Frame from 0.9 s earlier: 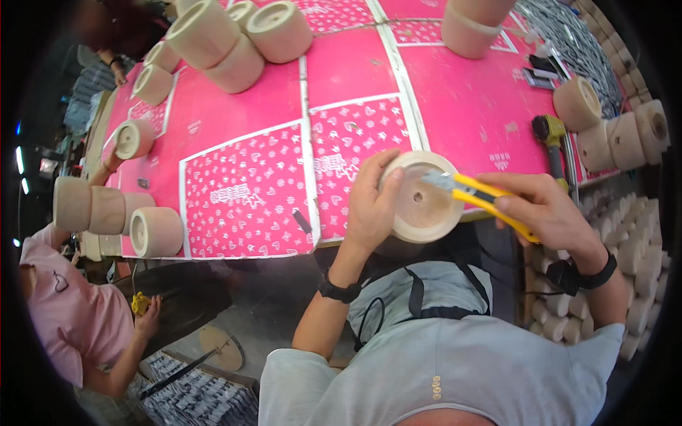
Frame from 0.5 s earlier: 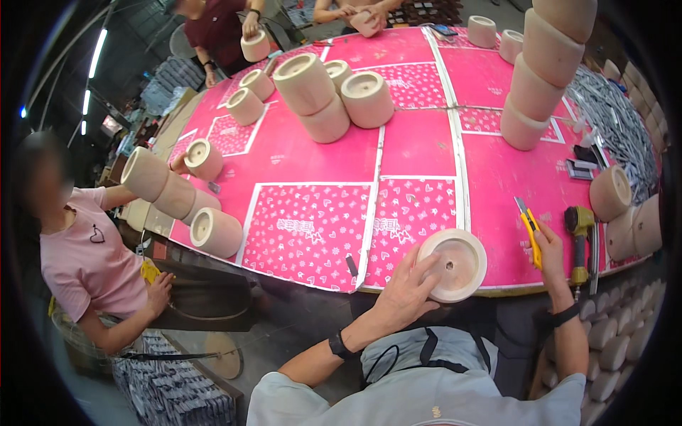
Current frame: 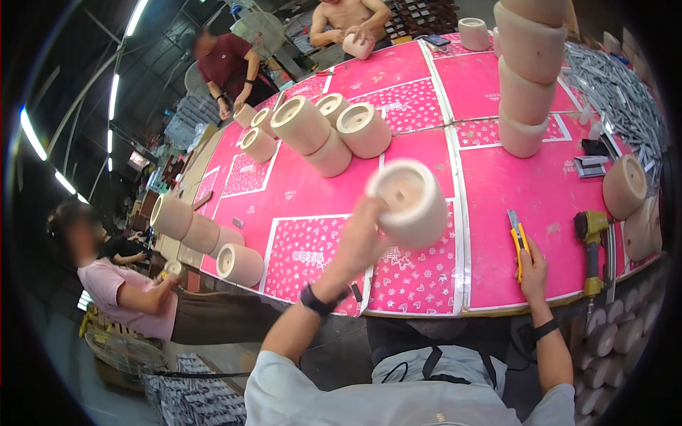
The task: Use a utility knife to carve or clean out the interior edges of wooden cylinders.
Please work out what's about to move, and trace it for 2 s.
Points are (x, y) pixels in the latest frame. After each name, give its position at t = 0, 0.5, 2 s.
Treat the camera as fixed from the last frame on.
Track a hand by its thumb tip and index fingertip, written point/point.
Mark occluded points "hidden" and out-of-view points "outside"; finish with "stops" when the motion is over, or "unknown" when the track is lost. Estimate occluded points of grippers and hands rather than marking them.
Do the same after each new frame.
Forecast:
wooden cylinder with recessed end: (408, 203) (340, 103) (359, 95)
yellow utility knife: (519, 243) (520, 249) (540, 245)
left hand: (397, 235)/(387, 208) (341, 110)/(324, 93) (476, 114)/(478, 117)
right hand: (524, 250)/(523, 236) (523, 258)/(525, 244) (545, 233)/(549, 231)

